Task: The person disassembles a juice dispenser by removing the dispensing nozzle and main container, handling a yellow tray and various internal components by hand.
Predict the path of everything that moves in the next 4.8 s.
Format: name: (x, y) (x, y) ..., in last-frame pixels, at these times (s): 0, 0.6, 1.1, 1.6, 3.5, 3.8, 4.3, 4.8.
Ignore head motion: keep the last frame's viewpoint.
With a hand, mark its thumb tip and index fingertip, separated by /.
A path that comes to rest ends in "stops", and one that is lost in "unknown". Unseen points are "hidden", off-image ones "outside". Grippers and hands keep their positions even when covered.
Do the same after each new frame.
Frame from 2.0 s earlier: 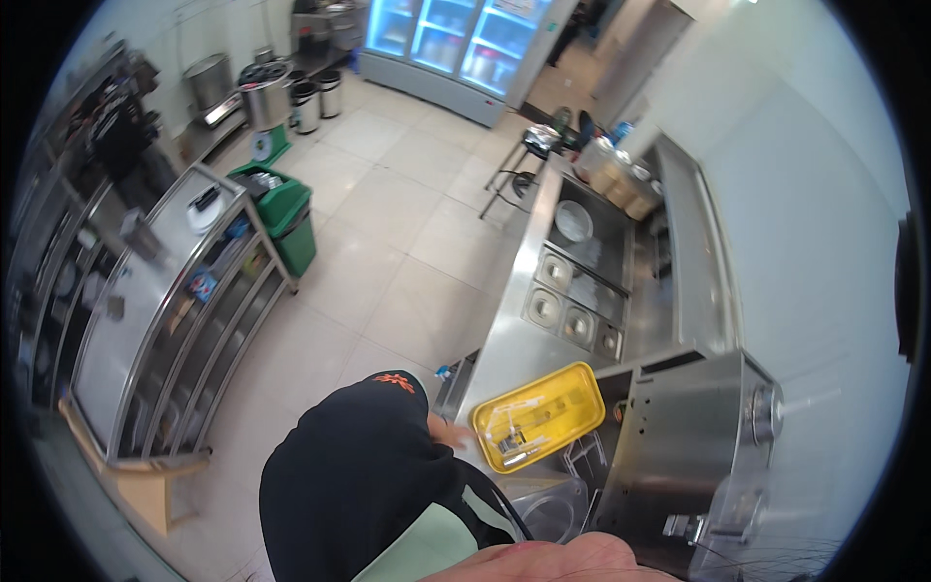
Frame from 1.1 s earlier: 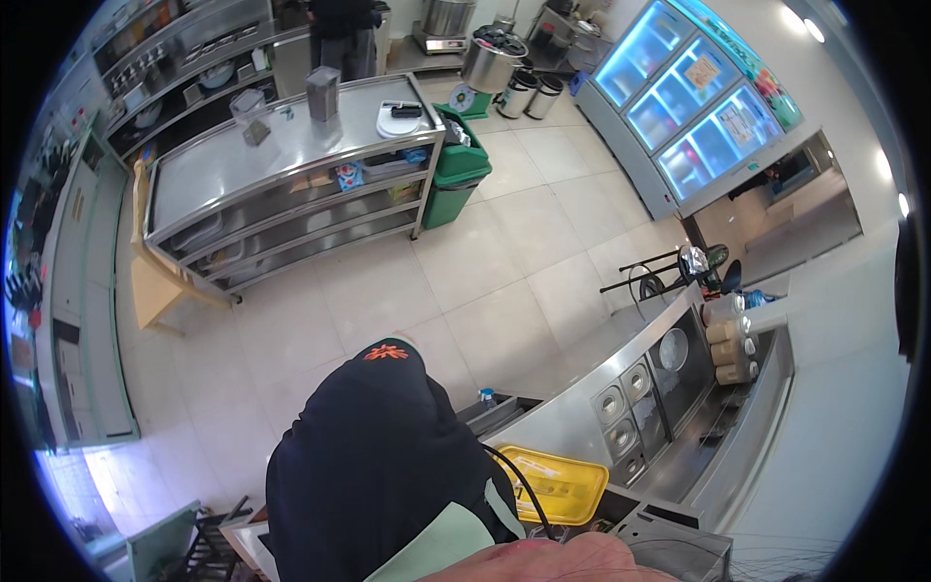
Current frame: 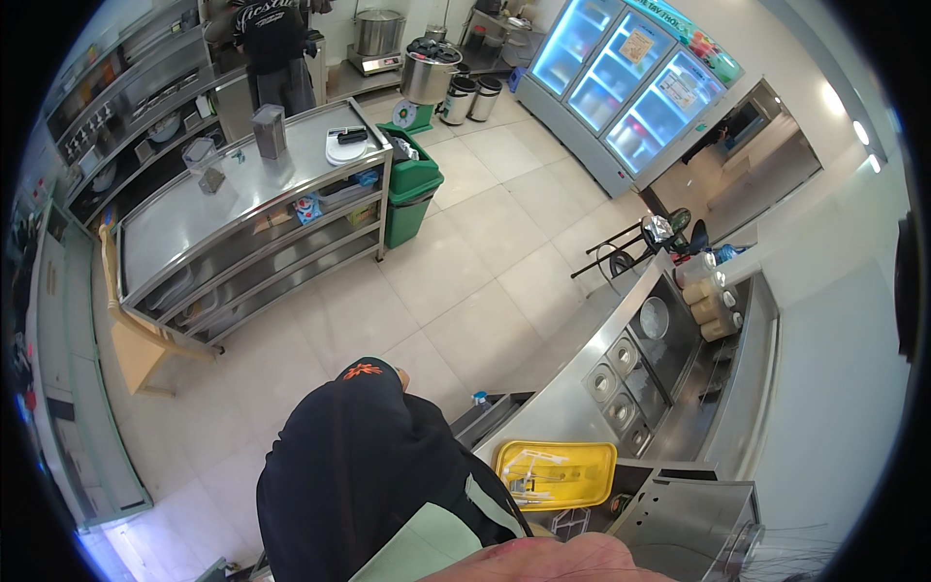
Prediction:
clear plastic dispenser container: hidden hidden hidden hidden (472, 549) (470, 555) (482, 576) (482, 576)
translucent rubber gasket ring: hidden hidden hidden hidden (577, 459) (548, 539) (526, 560) (501, 581)
left hand: (396, 396)/(391, 388) (410, 384)/(404, 377) (430, 220)/(425, 221) (412, 210)/(409, 214) (582, 416)/(579, 442) (533, 539)/(537, 545) (491, 553)/(494, 577) (509, 567)/(506, 576)
right hand: (504, 531)/(513, 529) (495, 524)/(509, 526) (501, 519)/(522, 525) (499, 521)/(527, 530) (440, 529)/(487, 549) (455, 530)/(480, 549) (484, 579)/outside outside

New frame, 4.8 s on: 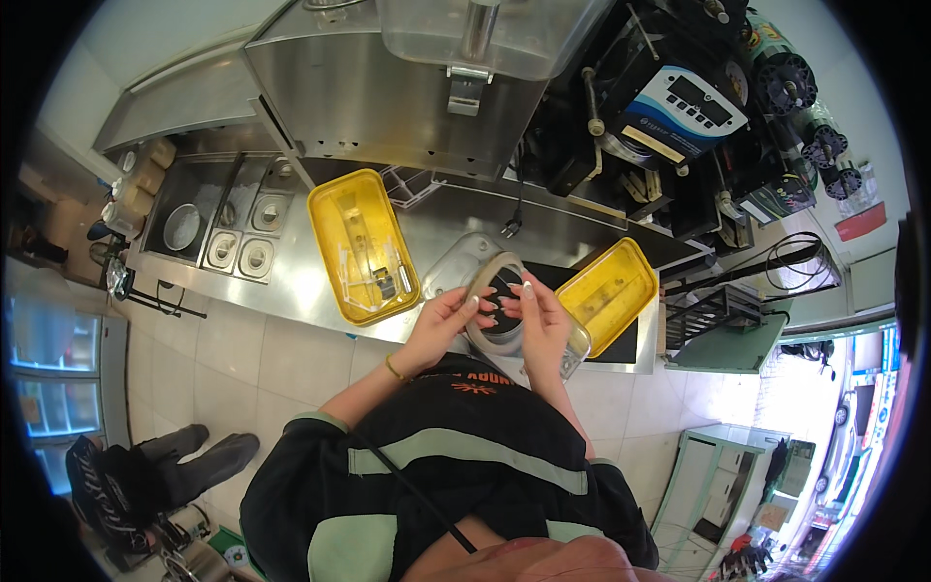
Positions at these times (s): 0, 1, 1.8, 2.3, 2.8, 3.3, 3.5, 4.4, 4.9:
clear plastic dispenser container: (503, 308) (503, 308) (508, 310) (492, 327) (488, 322) stops
translucent rubber gasket ring: (498, 301) (494, 304) (447, 264) (435, 333) (477, 310) (505, 332) (505, 326) (477, 321) (476, 317)
left hand: (476, 307)/(489, 294) (452, 291)/(454, 282) (420, 260)/(428, 266) (405, 328)/(411, 337) (450, 314)/(461, 320) (470, 326)/(471, 327) (453, 303)/(444, 281) unknown
right hand: (524, 294)/(524, 279) (536, 296)/(520, 295) (550, 358)/(565, 360) (560, 350)/(565, 343) (503, 325)/(505, 308) (473, 310)/(466, 313) (469, 307)/(469, 312) (447, 307)/(443, 312) (441, 301)/(439, 308)

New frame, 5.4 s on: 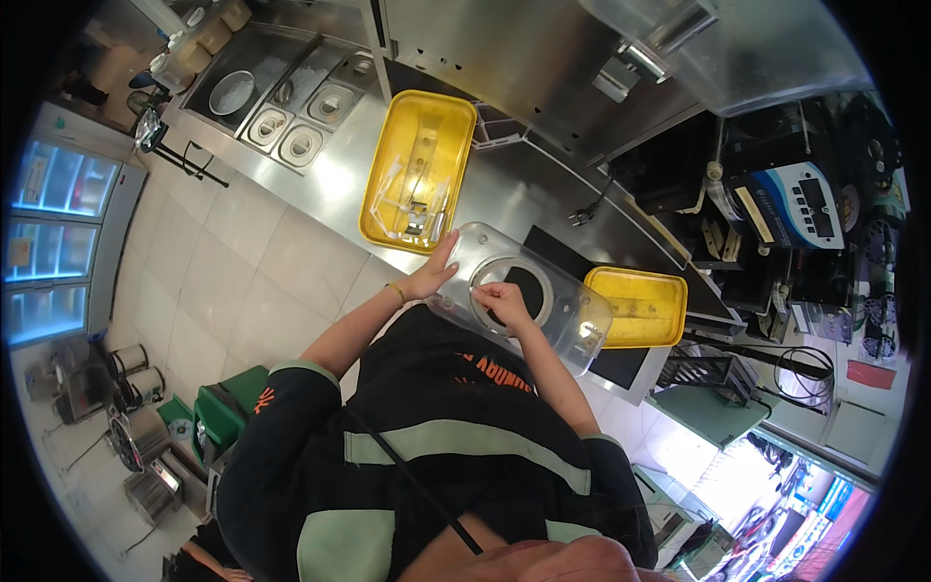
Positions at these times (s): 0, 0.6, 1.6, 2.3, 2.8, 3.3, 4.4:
right hand: (474, 293)/(474, 293) (505, 262)/(502, 266) (501, 265)/(498, 271) (521, 269)/(516, 277) (518, 266)/(512, 273) (532, 276)/(524, 281) (532, 265)/(522, 270)

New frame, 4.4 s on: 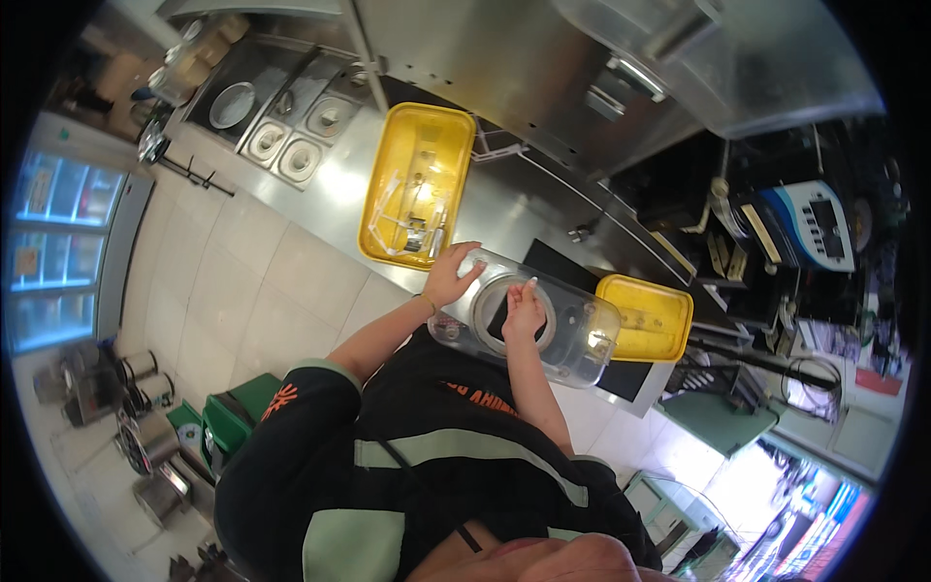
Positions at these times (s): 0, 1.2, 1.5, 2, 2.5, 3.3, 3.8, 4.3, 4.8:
clear plastic dispenser container: (524, 316) (522, 284) (537, 294) (534, 302) (535, 301) stops
translucent rubber gasket ring: (514, 313) (540, 291) (562, 319) (554, 326) stops
left hand: (483, 267)/(477, 247) (516, 333)/(478, 327) (521, 346)/(515, 336) (537, 278)/(538, 228) stops
right hand: (532, 283)/(522, 289) (507, 274)/(502, 280) (525, 324)/(525, 334) (531, 303)/(535, 310) (533, 306)/(534, 313) (547, 295)/(545, 301) (567, 287)/(560, 290) (564, 288)/(556, 293) (572, 289)/(562, 292)

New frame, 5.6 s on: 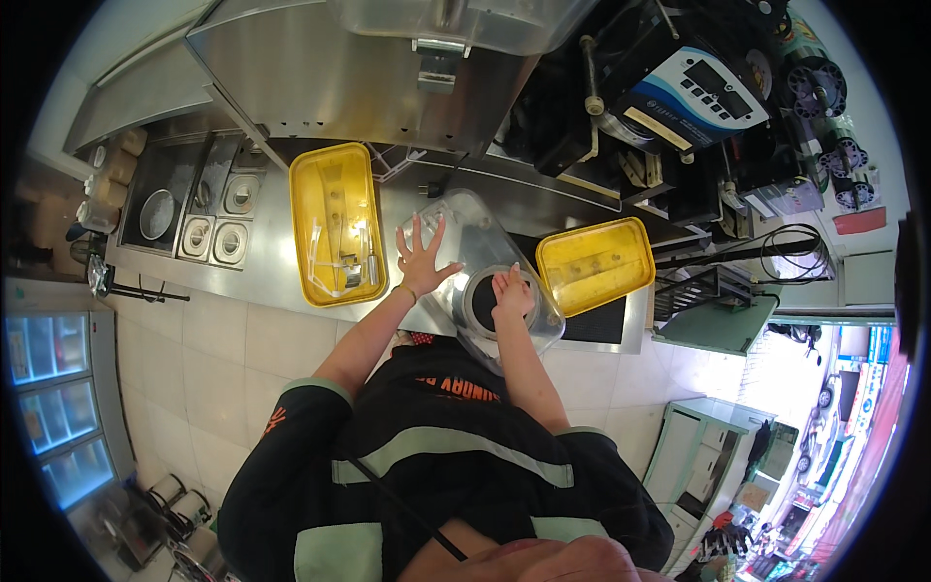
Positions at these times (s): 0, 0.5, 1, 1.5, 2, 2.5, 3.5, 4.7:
clear plastic dispenser container: (482, 276) (484, 275) (484, 279) (475, 294) (438, 286) (445, 279) stops
translucent rubber gasket ring: (500, 301) (500, 301) (500, 301) (504, 295) (456, 261) (466, 256) stops
right hand: (516, 264)/(510, 271) (514, 260)/(504, 266) (542, 324)/(549, 321) (556, 271)/(563, 265) (489, 213)/(500, 205) (431, 229)/(435, 241) (434, 233)/(439, 245) (442, 230)/(443, 240)

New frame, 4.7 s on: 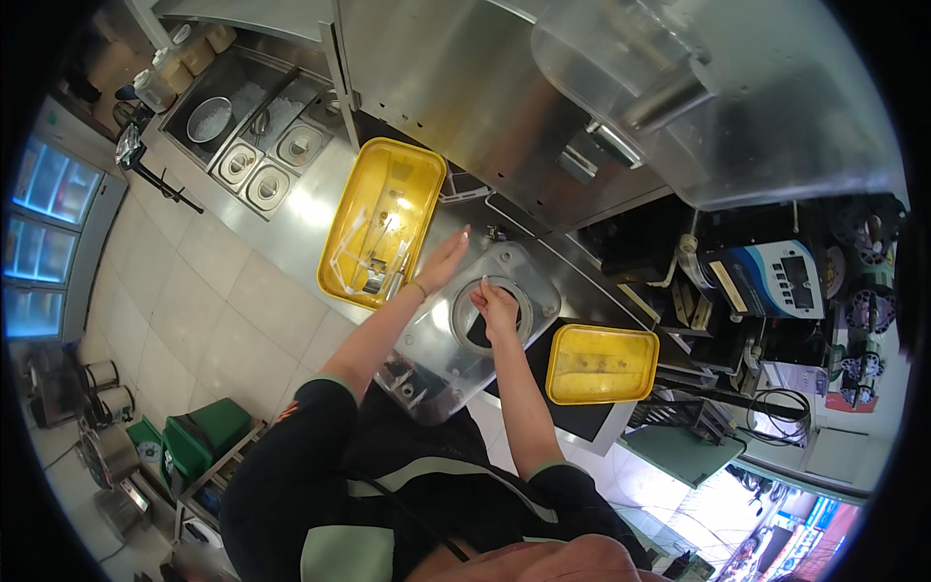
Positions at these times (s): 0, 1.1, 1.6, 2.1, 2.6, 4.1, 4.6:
clear plastic dispenser container: (465, 326) (474, 336) (470, 323) (416, 339) (337, 365) (214, 432) (150, 381)
translucent rubber gasket ring: (492, 313) (494, 323) (502, 308) (500, 343) hidden (191, 387) (123, 256)
left hand: (471, 251)/(468, 238) (480, 265)/(484, 255) (446, 274)/(444, 264) (310, 321)/(314, 320) (210, 377)/(223, 408) outside outside
right hand: (484, 280)/(480, 289) (517, 292)/(506, 294) (464, 297)/(461, 328) (497, 310)/(466, 336) (472, 309)/(435, 318) (336, 405)/(310, 365) (291, 268)/(269, 208)

